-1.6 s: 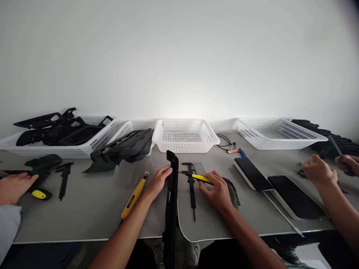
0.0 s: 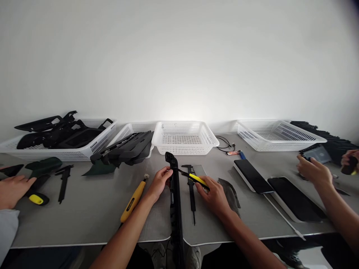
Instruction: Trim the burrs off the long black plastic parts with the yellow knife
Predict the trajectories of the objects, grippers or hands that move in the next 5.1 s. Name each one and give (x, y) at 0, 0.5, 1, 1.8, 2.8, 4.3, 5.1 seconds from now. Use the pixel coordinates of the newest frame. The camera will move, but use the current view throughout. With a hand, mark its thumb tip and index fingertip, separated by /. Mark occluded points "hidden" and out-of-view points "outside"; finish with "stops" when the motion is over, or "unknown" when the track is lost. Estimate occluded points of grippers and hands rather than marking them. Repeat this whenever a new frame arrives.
right hand: (198, 183)/(196, 180) (199, 183)/(198, 181) (201, 180)/(200, 177) (201, 184)/(199, 182) (200, 182)/(199, 180) (200, 185)/(201, 189) (200, 183)/(200, 186)

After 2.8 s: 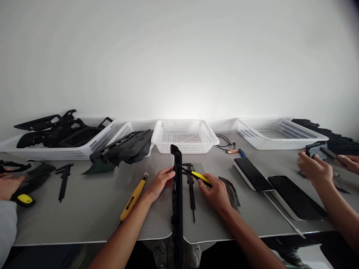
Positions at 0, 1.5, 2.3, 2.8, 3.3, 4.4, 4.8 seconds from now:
left hand: (177, 172)/(181, 170) (175, 172)/(177, 165) (176, 173)/(178, 166) (176, 173)/(177, 166) (175, 171)/(176, 165) stops
right hand: (200, 180)/(198, 178) (200, 183)/(200, 187) (199, 181)/(200, 184) stops

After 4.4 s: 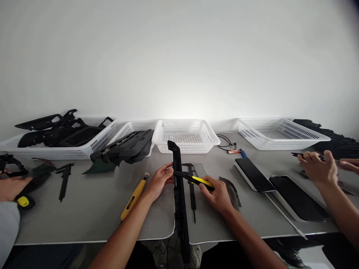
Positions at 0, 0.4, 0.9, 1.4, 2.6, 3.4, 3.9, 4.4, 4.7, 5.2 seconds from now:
long black plastic part: (179, 197) (179, 198) (181, 199) (175, 203) (171, 204) (174, 204) (174, 203) (176, 205) stops
left hand: (174, 169)/(176, 163) (174, 168)/(176, 163) (175, 170)/(176, 164) (175, 168)/(178, 167) (170, 165)/(168, 170) (174, 168)/(172, 172) (173, 167)/(172, 171) (176, 169)/(175, 172) (174, 167)/(172, 172) (174, 168)/(177, 167)
right hand: (200, 183)/(200, 185) (200, 183)/(199, 183) (200, 181)/(199, 181) (202, 176)/(201, 172) (203, 182)/(198, 178) (203, 179)/(200, 177) (203, 179)/(201, 178) (203, 179)/(200, 176) (202, 181)/(200, 179) (201, 182)/(199, 180)

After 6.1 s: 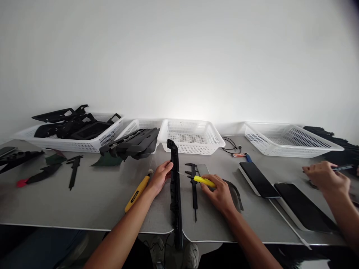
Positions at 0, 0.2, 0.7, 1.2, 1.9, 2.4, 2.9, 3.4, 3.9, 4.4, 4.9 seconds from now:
left hand: (175, 163)/(178, 164) (174, 162)/(177, 165) (176, 164)/(180, 164) (175, 163)/(179, 162) (178, 166)/(178, 164) (175, 163)/(179, 162) (180, 169)/(182, 169) (176, 165)/(178, 166) (173, 162)/(175, 164) (173, 162)/(177, 162) (179, 171)/(180, 163)
right hand: (202, 183)/(201, 179) (203, 183)/(202, 182) (203, 183)/(203, 185) (203, 185)/(203, 188) (202, 184)/(202, 185) (201, 186)/(201, 188) (205, 181)/(204, 183) (202, 181)/(201, 178) (202, 185)/(201, 186) (202, 183)/(202, 186) (204, 180)/(203, 180)

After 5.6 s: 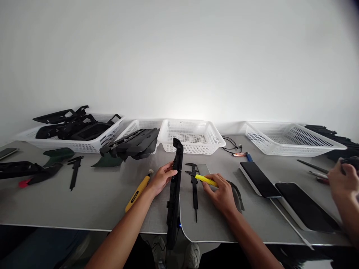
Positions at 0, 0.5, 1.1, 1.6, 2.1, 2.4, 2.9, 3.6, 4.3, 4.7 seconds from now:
long black plastic part: (174, 192) (174, 192) (175, 188) (178, 181) (182, 179) (183, 180) (183, 179) (181, 179) (176, 181) (179, 186)
right hand: (203, 181)/(204, 180) (203, 182)/(203, 181) (203, 183)/(202, 185) (202, 181)/(202, 182) (201, 183)/(200, 182) (200, 183)/(198, 184) (200, 182)/(199, 183) (204, 179)/(203, 181) (200, 183)/(196, 173) (205, 183)/(197, 176)

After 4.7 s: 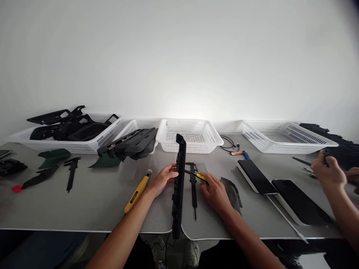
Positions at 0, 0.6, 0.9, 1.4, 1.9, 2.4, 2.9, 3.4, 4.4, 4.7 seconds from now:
long black plastic part: (178, 185) (183, 192) (184, 193) (186, 201) (186, 202) (186, 203) (187, 201) stops
yellow and black utility knife: (200, 176) (203, 180) (203, 184) stops
left hand: (179, 173)/(183, 166) (183, 181)/(187, 172) (184, 181)/(187, 172) (185, 183)/(186, 182) (186, 180)/(184, 182) (186, 182)/(185, 184) (186, 180)/(187, 181) stops
right hand: (204, 182)/(196, 175) (196, 180)/(196, 178) (196, 181)/(196, 180) (195, 182)/(197, 183) (193, 185)/(197, 186) stops

